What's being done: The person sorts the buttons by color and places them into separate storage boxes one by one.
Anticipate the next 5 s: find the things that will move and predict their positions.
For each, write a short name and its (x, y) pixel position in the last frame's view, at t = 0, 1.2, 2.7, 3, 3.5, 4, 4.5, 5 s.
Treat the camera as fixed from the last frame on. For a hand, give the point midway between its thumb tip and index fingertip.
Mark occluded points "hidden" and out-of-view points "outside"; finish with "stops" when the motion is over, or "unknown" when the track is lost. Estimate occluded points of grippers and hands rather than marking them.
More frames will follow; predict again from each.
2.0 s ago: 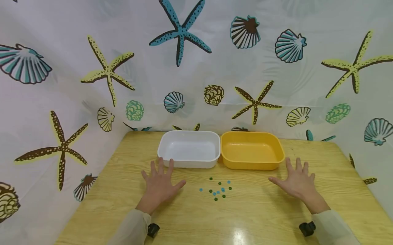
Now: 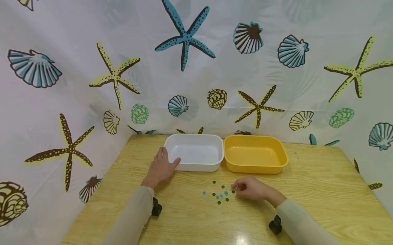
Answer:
small green button: (233, 192) (233, 192) (229, 184) (225, 177) (225, 163) (222, 155) (220, 151) (220, 149)
right hand: (221, 184) (218, 186) (216, 178) (212, 172) (211, 160) (209, 153) (208, 148) (207, 146)

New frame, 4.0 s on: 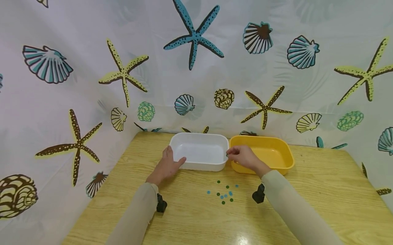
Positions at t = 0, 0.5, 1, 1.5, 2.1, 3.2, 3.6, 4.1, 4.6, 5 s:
small green button: (227, 155) (226, 151) (225, 149) (223, 148) (220, 157) stops
right hand: (214, 152) (213, 148) (213, 146) (210, 146) (213, 146) (218, 180) (219, 189) (218, 192) stops

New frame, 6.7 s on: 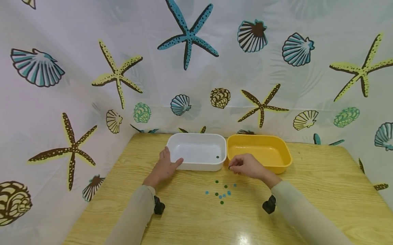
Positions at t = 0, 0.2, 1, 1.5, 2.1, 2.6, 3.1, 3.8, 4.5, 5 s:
small green button: (229, 168) (229, 165) (222, 152) (220, 150) (220, 147) (216, 156) stops
right hand: (216, 164) (216, 160) (209, 149) (208, 147) (209, 144) (208, 143) (212, 148) (215, 171) (213, 178) (213, 179)

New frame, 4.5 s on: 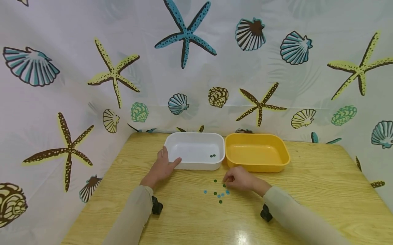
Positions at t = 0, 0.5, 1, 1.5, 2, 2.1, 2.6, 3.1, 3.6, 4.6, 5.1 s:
small green button: (224, 186) (224, 186) (224, 186) (225, 182) (226, 174) (227, 172) (225, 164) (220, 154) (218, 149) (215, 146) (214, 147)
right hand: (212, 177) (211, 178) (212, 179) (214, 176) (214, 169) (214, 168) (213, 161) (208, 151) (206, 146) (203, 144) (206, 141)

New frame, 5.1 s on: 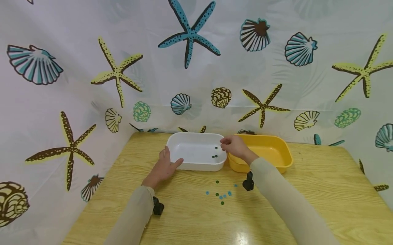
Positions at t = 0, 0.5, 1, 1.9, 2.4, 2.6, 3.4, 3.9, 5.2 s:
small green button: (222, 203) (222, 203) (222, 203) (222, 203) (222, 202) (222, 203) (225, 189) (227, 172) (219, 155)
right hand: (208, 142) (210, 157) (211, 182) (209, 194) (209, 194) (210, 194) (213, 182) (213, 166) (207, 152)

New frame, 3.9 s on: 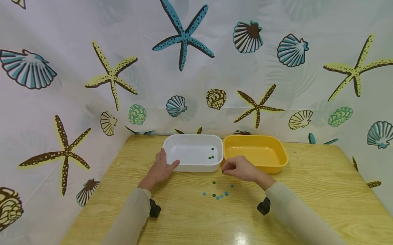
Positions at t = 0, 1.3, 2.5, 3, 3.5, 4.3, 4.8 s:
small green button: (223, 172) (215, 156) hidden hidden hidden hidden hidden
right hand: (210, 167) (203, 153) (203, 152) (205, 154) (204, 168) (202, 177) (202, 177)

